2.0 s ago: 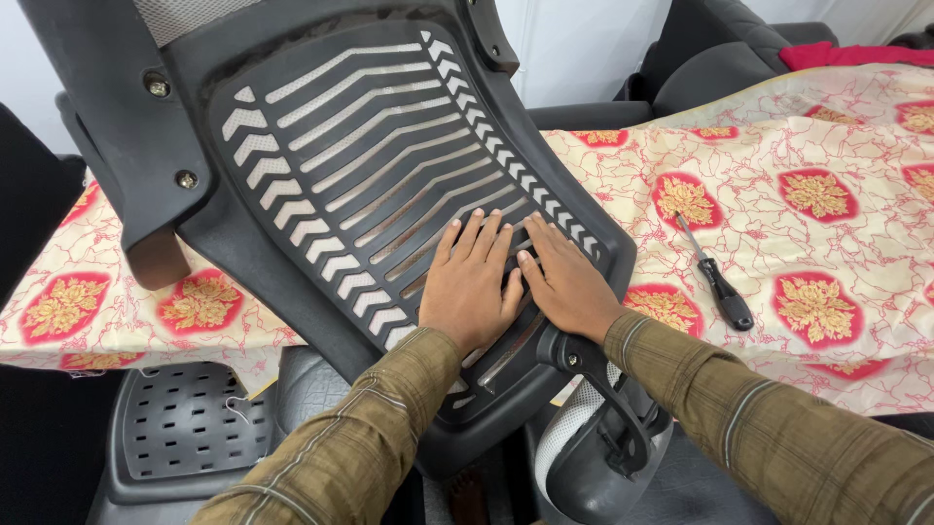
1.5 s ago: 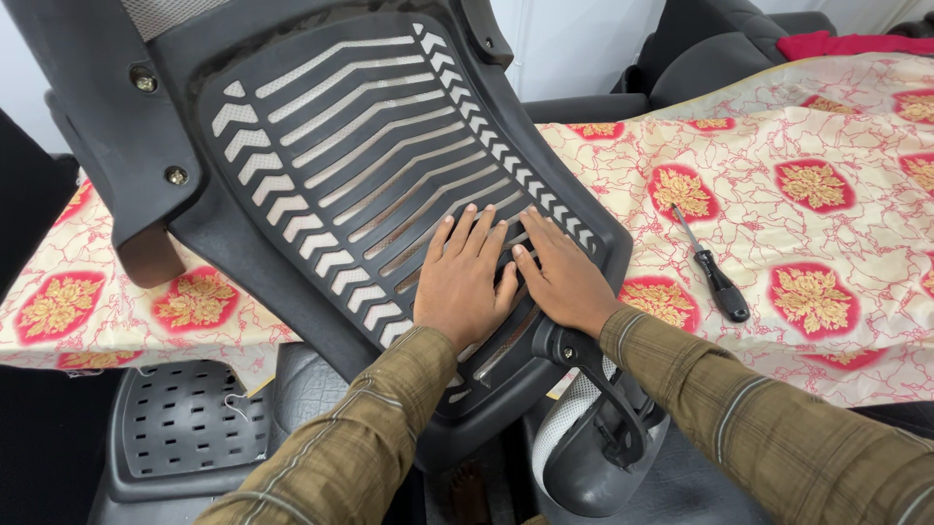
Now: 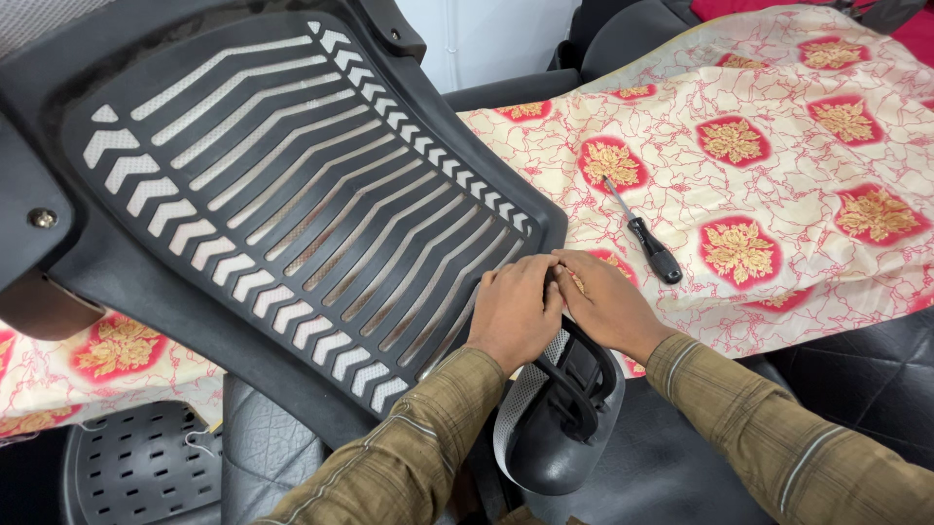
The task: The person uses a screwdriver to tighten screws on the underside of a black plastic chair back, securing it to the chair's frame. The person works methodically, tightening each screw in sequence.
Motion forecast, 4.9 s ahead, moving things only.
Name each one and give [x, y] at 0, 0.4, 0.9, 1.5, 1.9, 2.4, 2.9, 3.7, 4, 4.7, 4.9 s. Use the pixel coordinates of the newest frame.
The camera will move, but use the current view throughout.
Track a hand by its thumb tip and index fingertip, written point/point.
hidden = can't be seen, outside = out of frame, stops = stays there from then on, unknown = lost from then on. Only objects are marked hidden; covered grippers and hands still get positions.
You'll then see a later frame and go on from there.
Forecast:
left hand: [553, 287]/[553, 265] [554, 290]/[552, 262] [552, 294]/[549, 262] [551, 286]/[547, 258] [562, 284]/[557, 260] [561, 287]/[552, 263] [549, 278]/[544, 266] [543, 282]/[538, 259] [551, 283]/[544, 261] [530, 340]/[455, 327] [538, 326]/[467, 309]
right hand: [559, 272]/[551, 260] [556, 267]/[550, 256] [557, 272]/[551, 261] [548, 266]/[552, 267] [558, 273]/[543, 262] [562, 291]/[544, 264] [547, 284]/[537, 266] [540, 280]/[539, 267] [557, 299]/[534, 262] [539, 327]/[547, 352] [544, 320]/[551, 348]

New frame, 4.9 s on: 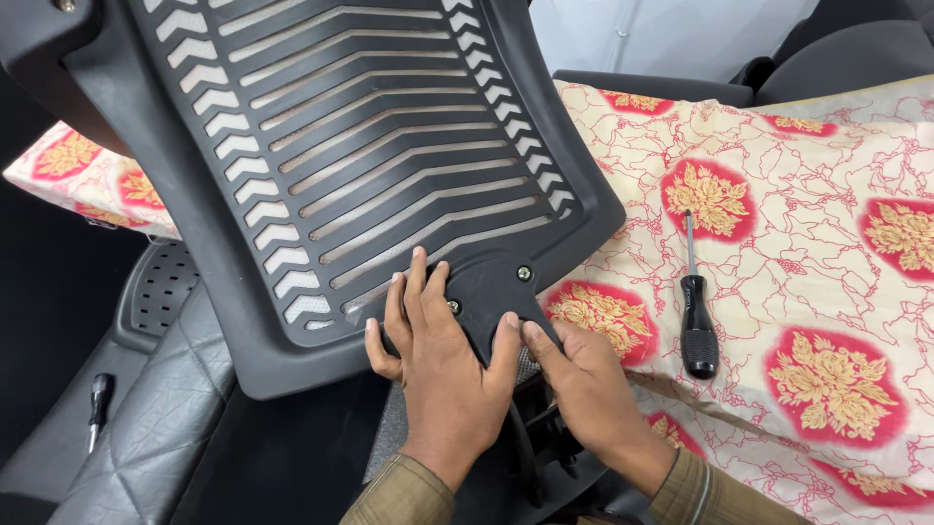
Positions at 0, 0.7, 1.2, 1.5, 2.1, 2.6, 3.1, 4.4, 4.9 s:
black-handled screwdriver: [693, 299] [690, 291] [709, 315] [655, 365] [578, 365] [569, 388] [568, 370] [578, 381] [595, 368]
small metal screw: [452, 306] [452, 306] [452, 306] [452, 306] hidden hidden [444, 329] [454, 327] [474, 325]
left hand: [510, 327]/[440, 273] [504, 326]/[442, 274] [506, 311]/[491, 261] [505, 335]/[493, 287] [502, 332]/[506, 310] [505, 334]/[509, 310] [500, 337]/[502, 301] stops
right hand: [532, 328]/[529, 365] [670, 328]/[720, 292] [753, 333]/[779, 320] [738, 389]/[811, 393] [622, 367]/[685, 376] [607, 391]/[674, 394] [623, 357]/[649, 399] [623, 378]/[636, 418] [608, 405]/[629, 369]

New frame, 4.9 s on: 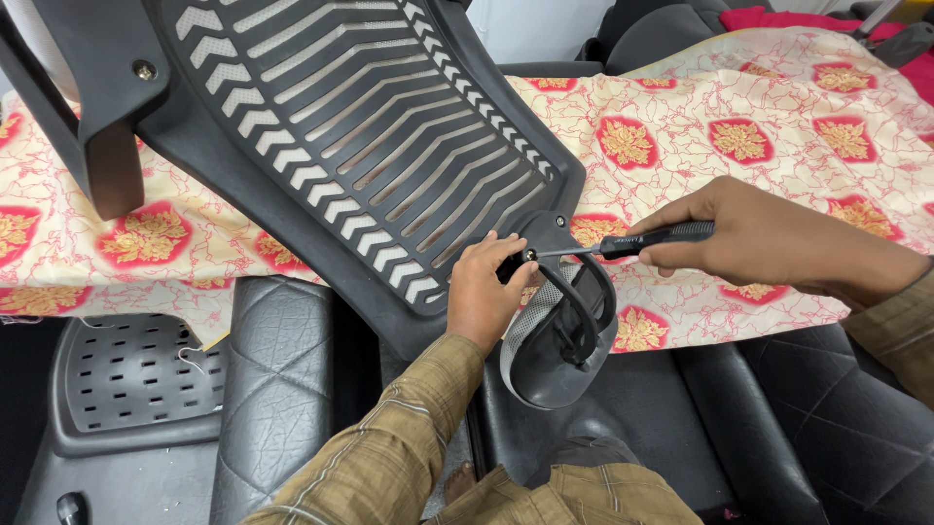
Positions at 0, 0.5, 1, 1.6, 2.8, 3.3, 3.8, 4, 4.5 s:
black-handled screwdriver: [630, 245] [633, 255] [629, 231] [665, 240] [634, 242] [641, 256] stops
left hand: [533, 267]/[523, 242] [536, 268]/[524, 241] [540, 253]/[538, 242] [533, 262]/[531, 254] stops
right hand: [647, 262]/[641, 244] [643, 257]/[668, 271] [638, 227]/[641, 214] [716, 171]/[733, 207] [671, 205]/[695, 240] [667, 262]/[697, 255] [672, 245]/[708, 280] [662, 256]/[690, 268] [665, 248]/[689, 263]

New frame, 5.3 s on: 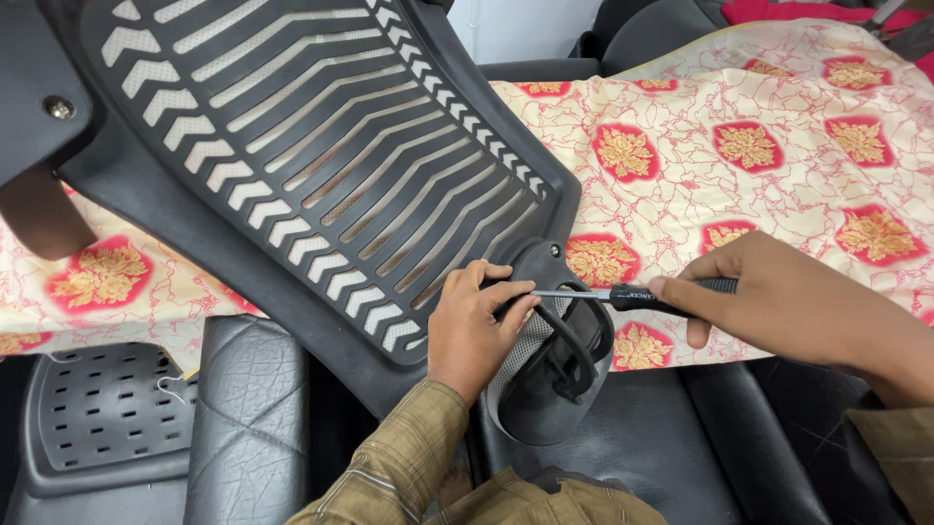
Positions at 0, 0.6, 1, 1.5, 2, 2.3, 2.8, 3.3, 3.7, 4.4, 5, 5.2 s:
black-handled screwdriver: [642, 298] [642, 285] [638, 286] [643, 292] [645, 292] [638, 281] [643, 300] [651, 287] [648, 280] [654, 297] stops
left hand: [538, 302]/[530, 286] [537, 299]/[530, 285] [538, 299]/[533, 286] [539, 298]/[533, 285] [538, 297]/[532, 284] [553, 291]/[556, 278] [555, 305]/[550, 290] [568, 280]/[583, 287] [552, 279]/[566, 281] [544, 281]/[560, 282] stops
right hand: [662, 295]/[680, 306] [662, 281]/[662, 279] [655, 318]/[635, 276] [663, 307]/[649, 268] [672, 301]/[684, 304] [680, 302]/[635, 267] [700, 306]/[724, 318] [712, 279]/[725, 283] [706, 306]/[701, 246] [725, 291]/[726, 297] [720, 302]/[725, 284] [723, 312]/[732, 290]

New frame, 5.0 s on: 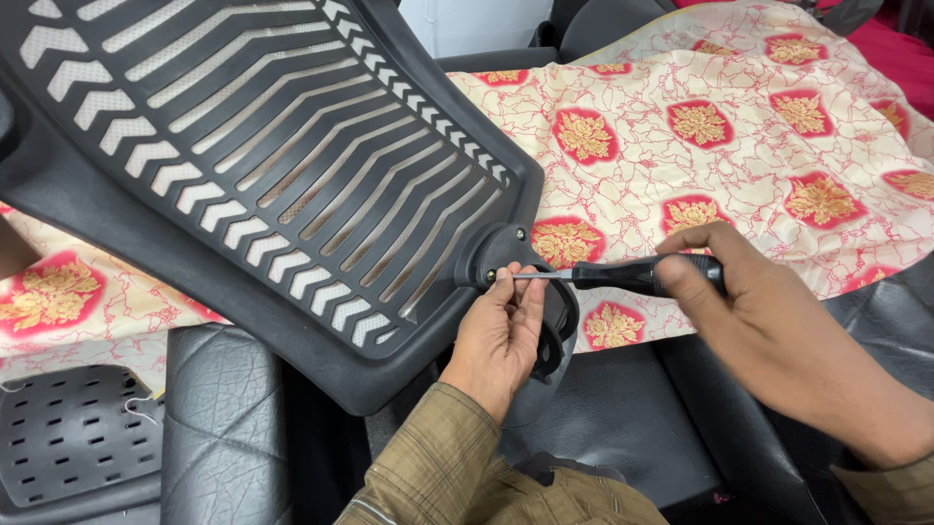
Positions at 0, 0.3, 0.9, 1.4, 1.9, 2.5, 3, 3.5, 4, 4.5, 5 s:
black-handled screwdriver: [607, 274] [609, 274] [609, 281] [610, 275] [611, 277] [611, 282] [583, 284] [613, 272] [623, 278] [625, 289] [632, 280]
small metal screw: [490, 276] [493, 275] [490, 274] [490, 277] [492, 278] [495, 280] [466, 283] [492, 273] hidden hidden hidden
left hand: [501, 271]/[515, 269] [503, 272]/[517, 268] [559, 271]/[567, 275] [585, 266]/[593, 275] [536, 300]/[526, 285] [597, 372]/[620, 335] [552, 450]/[570, 385] [555, 426]/[555, 363] [527, 309]/[542, 271] [527, 290]/[540, 283] [524, 291]/[531, 279]
right hand: [663, 275]/[669, 258] [668, 285]/[676, 264] [680, 273]/[702, 311] [671, 289]/[680, 285] [671, 308]/[664, 258] [658, 267]/[672, 280] [624, 262]/[644, 271] [670, 263]/[678, 270] [668, 311]/[663, 283] [695, 271]/[725, 311] [707, 259]/[710, 264]

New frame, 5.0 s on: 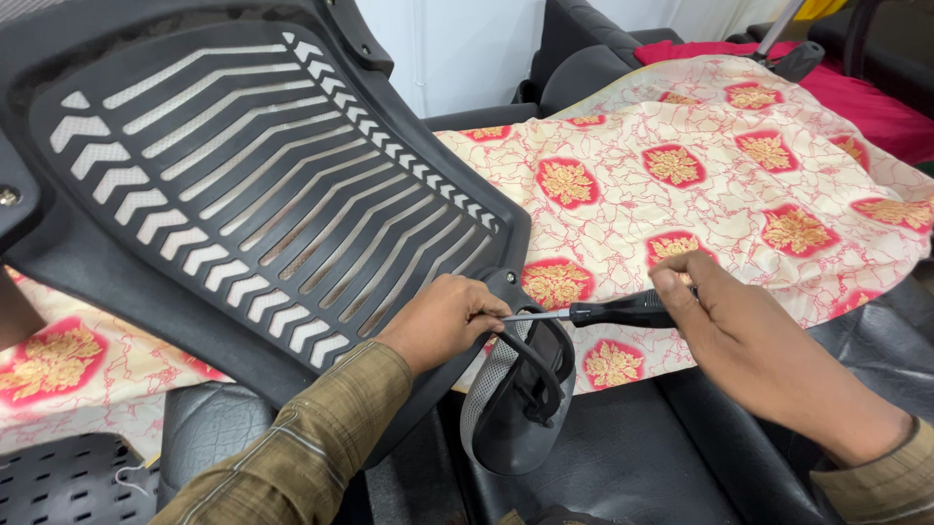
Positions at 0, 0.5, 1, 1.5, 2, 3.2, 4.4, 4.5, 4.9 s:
black-handled screwdriver: [598, 312] [580, 305] [597, 320] [578, 313] [587, 321] [583, 314] [583, 297] [581, 298] [575, 297]
left hand: [503, 328]/[509, 317] [520, 326]/[524, 312] [539, 326]/[533, 303] [515, 311]/[532, 320] [513, 312]/[522, 319] [501, 315]/[511, 313] [502, 327]/[510, 316] [501, 329]/[508, 316] [499, 334]/[498, 323]
right hand: [661, 289]/[668, 293] [635, 332]/[618, 305] [656, 294]/[682, 339] [629, 342]/[621, 302] [664, 336]/[673, 337] [661, 332]/[667, 298] [659, 312]/[657, 257] [649, 304]/[656, 245] [632, 291]/[650, 232]

